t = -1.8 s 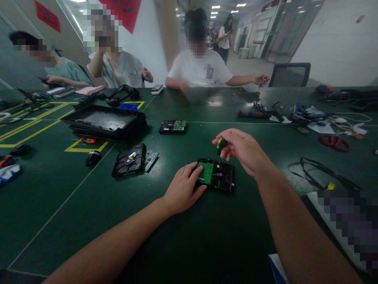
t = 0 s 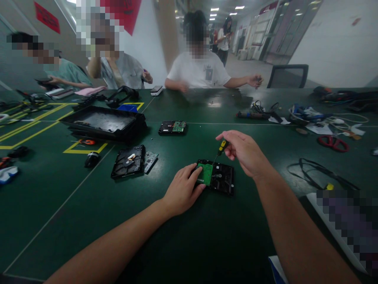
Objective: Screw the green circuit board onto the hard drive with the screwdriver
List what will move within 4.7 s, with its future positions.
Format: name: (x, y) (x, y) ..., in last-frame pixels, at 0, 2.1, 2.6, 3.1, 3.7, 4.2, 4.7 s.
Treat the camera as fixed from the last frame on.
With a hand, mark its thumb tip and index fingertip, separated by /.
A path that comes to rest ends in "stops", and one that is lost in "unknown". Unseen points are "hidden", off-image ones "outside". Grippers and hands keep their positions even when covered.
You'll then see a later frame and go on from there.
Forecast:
yellow and dark green screwdriver: (221, 148) hidden hidden hidden (223, 155) (217, 161) (217, 161)
left hand: (203, 185)/(204, 167) (205, 185)/(203, 167) (212, 190)/(212, 158) (202, 188)/(208, 161) stops

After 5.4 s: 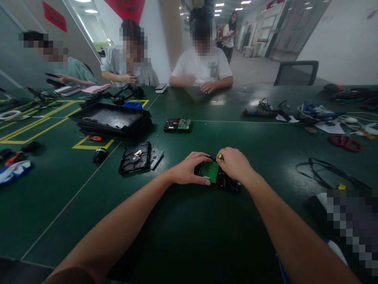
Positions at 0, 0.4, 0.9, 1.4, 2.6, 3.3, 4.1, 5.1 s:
yellow and dark green screwdriver: (220, 158) (219, 159) (226, 160) (231, 157) (227, 159) (221, 160) stops
right hand: (217, 158)/(218, 158) (217, 158)/(218, 159) (222, 160)/(223, 163) (227, 160)/(226, 162) (223, 161)/(223, 163) (218, 161)/(218, 163) stops

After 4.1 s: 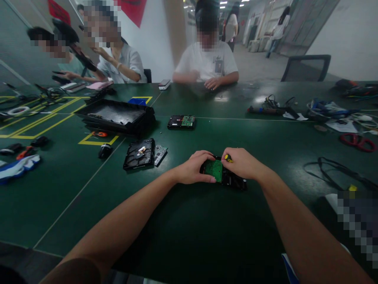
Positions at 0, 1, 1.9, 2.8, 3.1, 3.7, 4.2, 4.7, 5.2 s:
yellow and dark green screwdriver: (227, 158) (226, 159) (227, 159) (226, 159) (225, 160) (243, 139) (238, 139) (237, 141) (231, 145)
right hand: (223, 161)/(222, 162) (223, 162)/(223, 163) (224, 162)/(222, 163) (224, 161)/(225, 162) (224, 162)/(223, 162) (236, 135)/(237, 133) (232, 134)/(235, 134) (229, 137)/(233, 134) (232, 133)/(221, 132)

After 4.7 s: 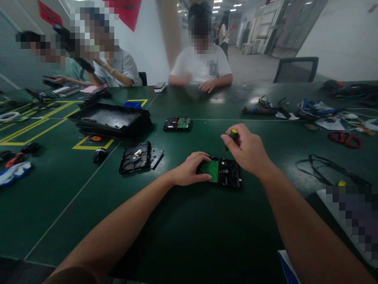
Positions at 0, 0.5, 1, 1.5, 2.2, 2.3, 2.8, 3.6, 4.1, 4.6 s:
yellow and dark green screwdriver: (231, 140) (225, 145) (224, 147) (223, 145) (224, 145) (225, 146) (224, 144) (224, 146) (227, 147) (225, 146)
right hand: (223, 137)/(227, 134) (225, 133)/(215, 133) (221, 137)/(221, 142) (224, 135)/(220, 139) (225, 134)/(219, 138) (225, 134)/(221, 140) (225, 132)/(216, 135) (225, 134)/(215, 137) stops

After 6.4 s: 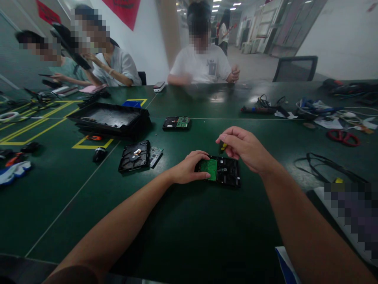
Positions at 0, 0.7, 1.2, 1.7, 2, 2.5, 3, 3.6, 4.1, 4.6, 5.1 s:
right hand: (218, 136)/(220, 141) (221, 132)/(220, 139) (225, 130)/(216, 134) (224, 133)/(221, 135) (223, 132)/(214, 136) (226, 132)/(222, 136) (219, 134)/(216, 138) (220, 133)/(216, 139) (218, 137)/(219, 142) (221, 131)/(214, 137) (221, 135)/(220, 138)

